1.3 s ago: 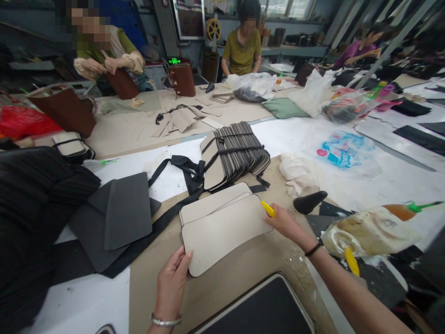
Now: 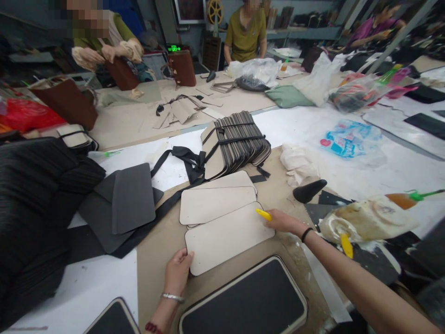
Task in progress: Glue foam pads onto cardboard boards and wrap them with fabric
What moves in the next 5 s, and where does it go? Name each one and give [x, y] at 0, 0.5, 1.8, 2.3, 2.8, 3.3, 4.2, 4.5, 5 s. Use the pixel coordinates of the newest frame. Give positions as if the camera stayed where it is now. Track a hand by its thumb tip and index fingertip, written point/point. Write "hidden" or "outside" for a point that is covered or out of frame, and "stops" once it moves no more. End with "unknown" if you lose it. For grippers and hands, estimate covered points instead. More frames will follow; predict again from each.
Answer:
beige rounded cardboard board: [229, 238] [215, 246] [233, 250] [239, 244] stops
yellow-handled glue brush: [264, 215] [253, 215] [263, 194] [264, 179] [235, 236] [271, 220] [355, 220] [361, 219] [370, 232]
left hand: [197, 250]/[194, 251] [184, 265]/[180, 264] [196, 265]/[194, 263] [201, 260]/[201, 260] [205, 276]/[207, 263] [202, 276]/[207, 266] stops
right hand: [267, 224]/[263, 220] [256, 227]/[253, 225] [256, 204]/[263, 206] [254, 184]/[262, 186] [226, 239]/[231, 234] [267, 218]/[271, 221] [345, 216]/[351, 222] [348, 217]/[352, 221] [363, 226]/[363, 230]

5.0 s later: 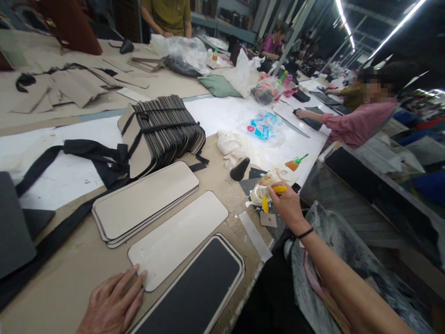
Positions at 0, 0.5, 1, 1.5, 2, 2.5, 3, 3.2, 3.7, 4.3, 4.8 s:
yellow-handled glue brush: [274, 190] [275, 191] [284, 190] [236, 210] [167, 238] [205, 206] [228, 200] [226, 209] [165, 272] [207, 232] [232, 213]

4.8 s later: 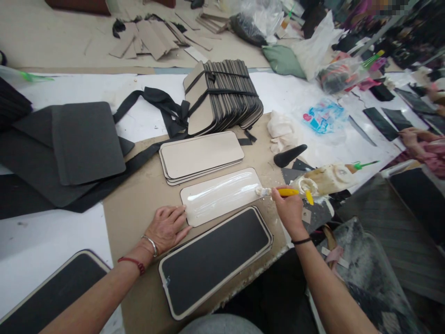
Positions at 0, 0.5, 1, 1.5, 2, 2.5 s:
yellow-handled glue brush: [278, 192] [243, 207] [275, 195] [260, 199] [207, 198] [262, 176]
right hand: [274, 187]/[275, 192] [237, 201]/[240, 205] [267, 190]/[270, 195] [250, 194]/[255, 201] [202, 196]/[205, 198] [258, 173]/[261, 177]

